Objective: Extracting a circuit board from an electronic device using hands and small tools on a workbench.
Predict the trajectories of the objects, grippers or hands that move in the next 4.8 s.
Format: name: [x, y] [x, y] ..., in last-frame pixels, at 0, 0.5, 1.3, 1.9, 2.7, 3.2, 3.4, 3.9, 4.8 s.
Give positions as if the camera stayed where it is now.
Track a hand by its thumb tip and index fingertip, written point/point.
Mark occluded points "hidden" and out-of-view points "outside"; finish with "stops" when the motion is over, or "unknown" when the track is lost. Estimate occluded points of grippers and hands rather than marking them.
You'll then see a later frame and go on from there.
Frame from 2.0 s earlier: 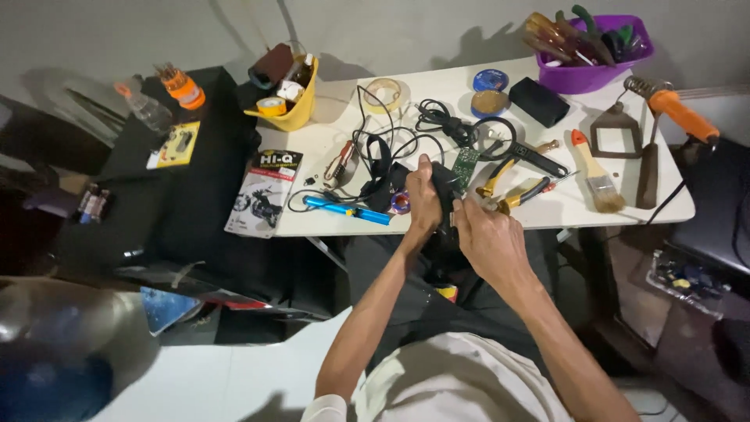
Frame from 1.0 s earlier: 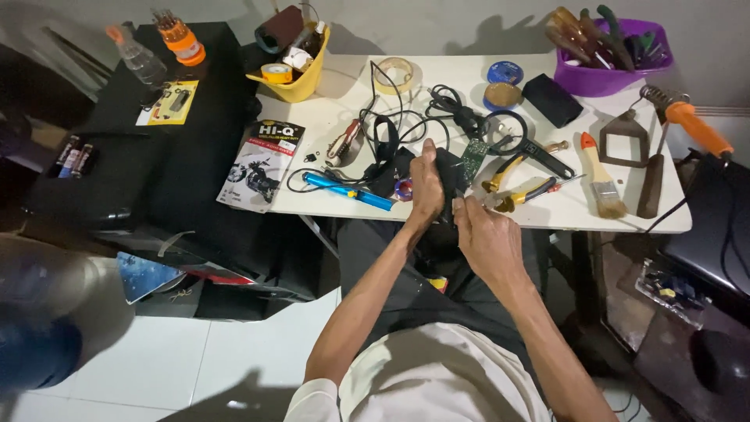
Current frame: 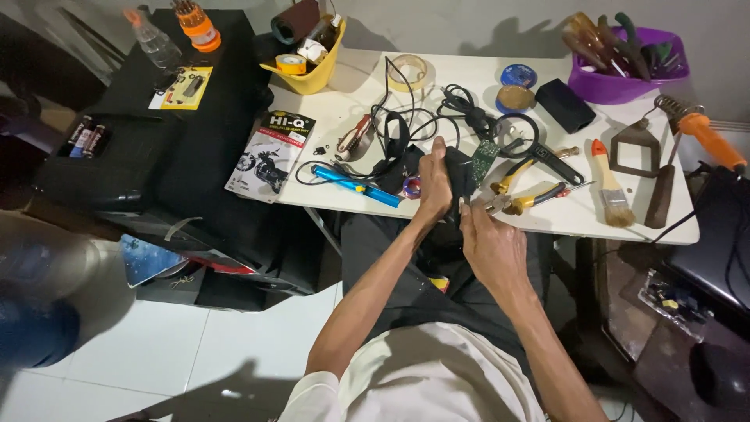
utility knife with dark handle: [465, 203] [465, 210] [464, 217] [463, 223] [462, 230] [463, 232] [462, 236] [488, 211] [465, 171]
right hand: [466, 208]/[474, 229] [465, 217]/[478, 243] [464, 225]/[476, 249] [462, 231]/[473, 255] [463, 239]/[473, 260] [462, 241]/[472, 261] [459, 245]/[472, 262] [480, 223]/[487, 229] [464, 181]/[476, 202]

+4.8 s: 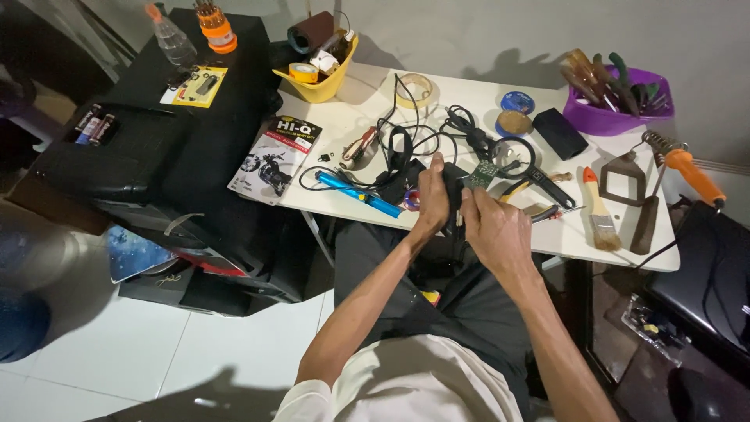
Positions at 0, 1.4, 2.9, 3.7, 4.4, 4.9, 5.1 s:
utility knife with dark handle: [468, 185] [466, 184] [464, 182] [460, 188] [461, 196] [458, 201] [458, 203]
right hand: [466, 194]/[476, 215] [465, 192]/[476, 216] [464, 189]/[475, 211] [460, 195]/[472, 216] [457, 205]/[473, 226] [458, 208]/[469, 227] [456, 211]/[469, 227]

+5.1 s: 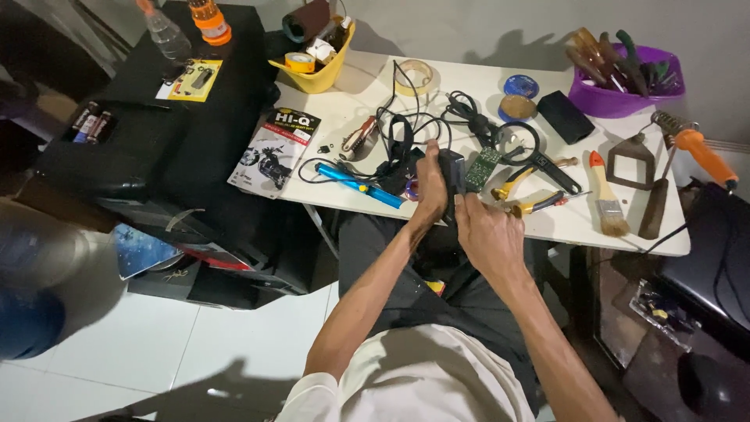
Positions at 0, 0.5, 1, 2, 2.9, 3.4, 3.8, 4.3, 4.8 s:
black power adapter with cord: [451, 182] [451, 181] [451, 184] [450, 185] [450, 186] [449, 186] [448, 188] [440, 193] [438, 204]
utility knife with dark handle: [459, 192] [459, 199] [459, 206] [460, 216] [460, 223] [461, 232] [481, 245] [507, 233] [501, 223]
left hand: [437, 145]/[450, 172] [436, 143]/[453, 171] [433, 140]/[450, 169] [434, 145]/[445, 169] [433, 139]/[451, 170] [434, 143]/[447, 172] [426, 136]/[445, 161] [428, 150]/[447, 180] [419, 157]/[447, 185]
right hand: [458, 201]/[471, 217] [461, 208]/[471, 224] [462, 213]/[471, 230] [459, 222]/[471, 245] [459, 230]/[470, 252] [461, 240]/[468, 263] [476, 261]/[480, 272] [504, 238]/[490, 243] [485, 242]/[480, 226]

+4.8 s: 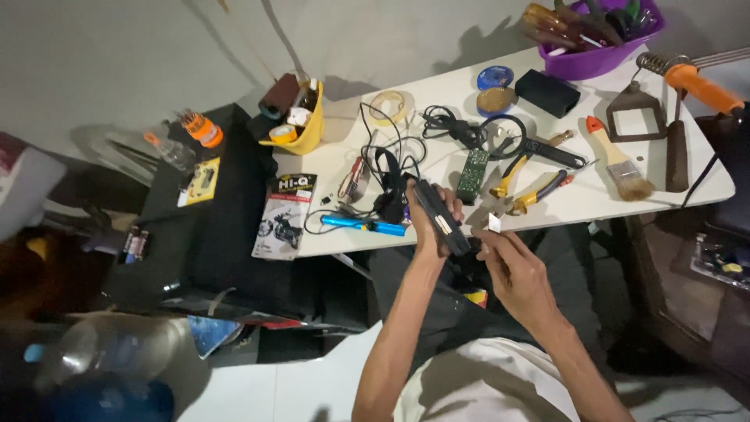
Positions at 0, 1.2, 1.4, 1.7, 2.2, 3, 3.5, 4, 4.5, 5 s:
black power adapter with cord: [442, 218] [464, 226] [460, 224] [453, 226] [445, 220] [451, 209] [460, 216] [464, 229] [474, 262] [499, 280]
utility knife with dark handle: [495, 225] [523, 246] [514, 238] [502, 250] [503, 230] [502, 230] [509, 235] [517, 234] [510, 226] [509, 219]
left hand: [410, 180]/[444, 198] [426, 195]/[469, 201] [429, 195]/[437, 198] [418, 189]/[428, 186] [423, 174]/[446, 200] [426, 164]/[447, 196] [444, 179]/[464, 207] [489, 229]/[466, 209] [487, 305]/[508, 232] [536, 276]/[510, 277]
right hand: [484, 248]/[474, 234] [486, 257]/[507, 239] [465, 267]/[495, 229] [464, 261]/[479, 240] [484, 244]/[481, 233] [482, 219]/[483, 218] [489, 223]/[491, 222] [505, 227]/[504, 225] [506, 228]/[501, 229] [483, 222]/[493, 237]

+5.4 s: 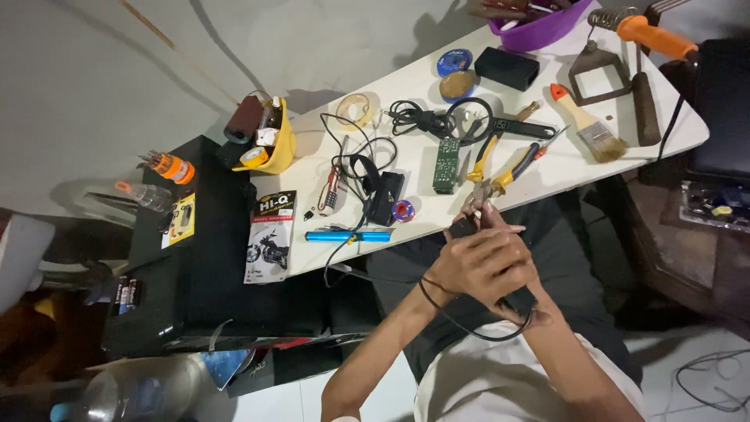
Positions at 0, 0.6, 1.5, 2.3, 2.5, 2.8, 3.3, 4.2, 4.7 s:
black power adapter with cord: [492, 270] [493, 265] [438, 210] [436, 209] [444, 212] [447, 213] [443, 212] stops
utility knife with dark handle: [480, 203] [490, 198] [482, 219] [494, 238] [495, 243] [496, 244] [490, 244] stops
left hand: [537, 301]/[528, 265] [520, 311]/[517, 256] [397, 166]/[415, 193] [437, 206]/[438, 203] [450, 212]/[443, 202] [451, 213]/[443, 205] [451, 212]/[441, 205] [449, 210]/[442, 205] [445, 209]/[441, 204]
right hand: [521, 232]/[514, 221] [461, 208]/[455, 211] [457, 208]/[458, 196] [472, 221]/[469, 216] [474, 228]/[471, 225] [476, 228]/[474, 226] [469, 227]/[468, 225] stops

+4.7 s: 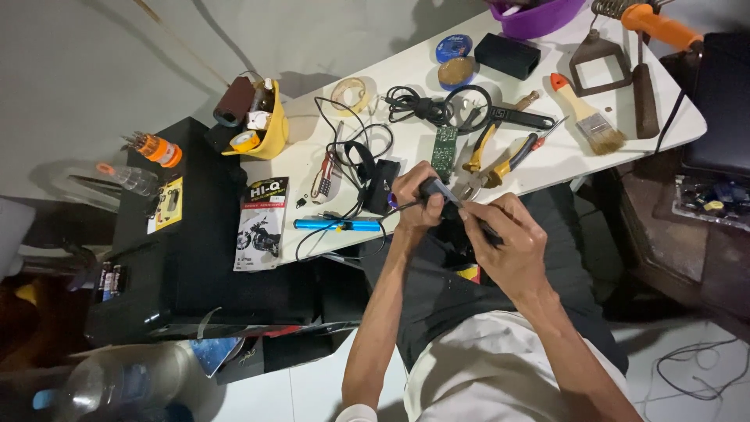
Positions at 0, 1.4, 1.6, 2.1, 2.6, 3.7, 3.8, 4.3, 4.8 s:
utility knife with dark handle: [485, 229] [491, 236] [492, 236] [495, 239] [504, 231] [483, 221] [483, 222] [483, 228] [478, 220]
left hand: [443, 195]/[438, 190] [440, 187]/[436, 187] [438, 185]/[436, 187] [443, 182]/[438, 186] [440, 186]/[434, 188] [438, 182]/[434, 185] [439, 183]/[434, 186] [428, 180]/[432, 185] [431, 183]/[431, 187]
right hand: [466, 209]/[464, 209] [470, 219]/[468, 217] [472, 217]/[470, 215] [474, 217]/[473, 220] [484, 213]/[486, 213] [462, 205]/[462, 201] [463, 206]/[463, 204] [469, 204]/[469, 208] [457, 205]/[456, 202]

